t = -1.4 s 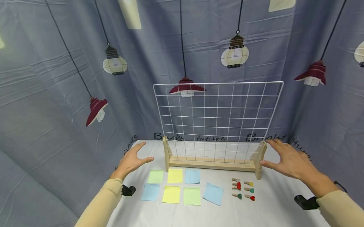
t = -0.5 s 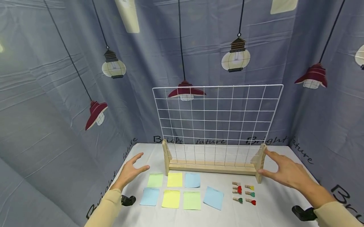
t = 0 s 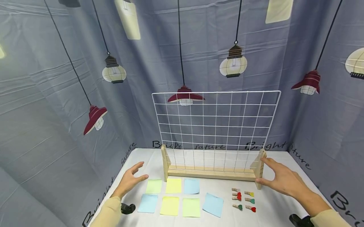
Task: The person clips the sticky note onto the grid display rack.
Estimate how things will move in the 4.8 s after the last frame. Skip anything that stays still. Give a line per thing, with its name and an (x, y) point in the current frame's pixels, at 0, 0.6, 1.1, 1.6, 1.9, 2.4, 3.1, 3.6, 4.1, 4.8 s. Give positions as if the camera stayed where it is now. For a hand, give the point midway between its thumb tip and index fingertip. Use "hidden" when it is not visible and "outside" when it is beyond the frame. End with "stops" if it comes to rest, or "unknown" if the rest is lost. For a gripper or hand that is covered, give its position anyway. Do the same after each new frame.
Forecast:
green sticky note: (154, 187) (154, 187) (154, 187) (154, 187) (154, 187) (154, 187) (155, 186) (154, 185) (154, 183) (156, 179)
left hand: (150, 169) (151, 170) (150, 174) (152, 177) (153, 179) (154, 181) (155, 183) (154, 182) (154, 179) (155, 176)
right hand: (264, 169) (260, 174) (259, 177) (259, 179) (261, 181) (260, 182) (260, 185) (259, 187) (258, 188) (258, 191)

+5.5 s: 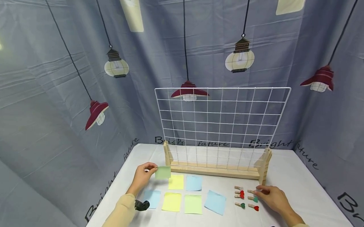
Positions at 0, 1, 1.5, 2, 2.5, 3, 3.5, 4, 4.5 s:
green sticky note: (163, 173) (169, 170) (169, 170) (168, 170) (168, 170) (171, 169) stops
wooden clip with yellow heart: (253, 192) (253, 192) (255, 191) (255, 184) (253, 180) (249, 174) (246, 172) (241, 170) (234, 166)
left hand: (162, 168) (168, 165) (167, 165) (167, 164) (167, 165) (170, 163) stops
right hand: (259, 190) (260, 192) (263, 190) (262, 184) (260, 180) (253, 173) (250, 172) (246, 170) (239, 167)

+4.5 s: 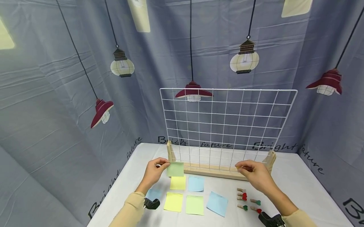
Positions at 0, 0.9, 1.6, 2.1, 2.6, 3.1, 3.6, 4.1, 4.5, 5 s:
green sticky note: (176, 169) (176, 169) (176, 171) (177, 170) (179, 166) (180, 164) (183, 160) (187, 155) (188, 150) (191, 145)
wooden clip with yellow heart: (237, 168) (236, 166) (233, 165) (230, 160) (222, 151) (216, 148) (211, 144) (207, 140) (204, 136) (200, 133)
left hand: (174, 163) (175, 163) (175, 165) (176, 164) (177, 160) (179, 158) (182, 153) (186, 148) (187, 144) (190, 139)
right hand: (242, 169) (240, 166) (238, 166) (233, 161) (225, 151) (220, 147) (215, 143) (211, 139) (208, 135) (204, 131)

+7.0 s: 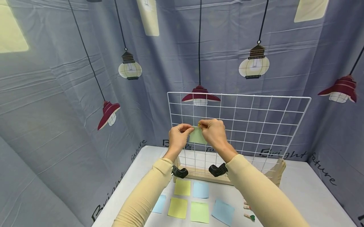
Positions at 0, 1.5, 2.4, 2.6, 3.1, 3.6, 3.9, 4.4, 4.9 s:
left hand: (198, 128) (198, 130) (201, 136) (201, 137) (201, 141) (204, 149) (202, 152) (195, 158) (189, 162)
right hand: (204, 125) (204, 124) (207, 132) (210, 134) (216, 143) (225, 152) (233, 156) (244, 163) (251, 167)

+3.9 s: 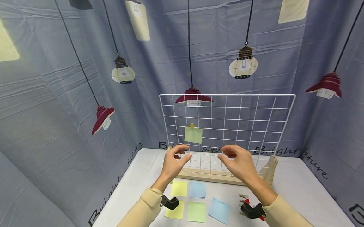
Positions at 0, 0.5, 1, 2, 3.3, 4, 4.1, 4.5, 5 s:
left hand: (195, 152) (189, 158) (182, 162) (170, 177) (157, 187) (155, 194) (155, 195) (155, 197) (156, 199)
right hand: (225, 154) (235, 161) (242, 164) (246, 168) (247, 173) (252, 179) (253, 180) (258, 180) (259, 188)

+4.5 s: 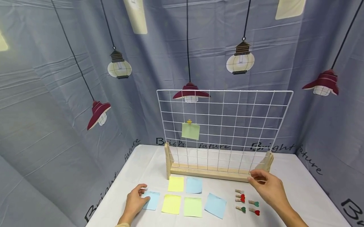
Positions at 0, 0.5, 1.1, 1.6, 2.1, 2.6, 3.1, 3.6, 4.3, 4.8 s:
blue sticky note: (151, 201) (151, 201) (152, 197) (154, 184) (165, 180) (174, 178) (178, 176) (186, 176) (190, 176) (192, 175)
wooden clip with teal heart: (254, 203) (254, 203) (254, 203) (254, 203) (254, 203) (254, 203) (254, 202) (254, 202) (256, 202) (256, 196)
left hand: (152, 192) (153, 195) (150, 189) (152, 178) (162, 173) (171, 170) (175, 168) (181, 168) (185, 169) (188, 167)
right hand: (254, 176) (255, 184) (260, 188) (264, 194) (265, 196) (264, 201) (262, 203) (262, 204) (264, 204) (263, 197)

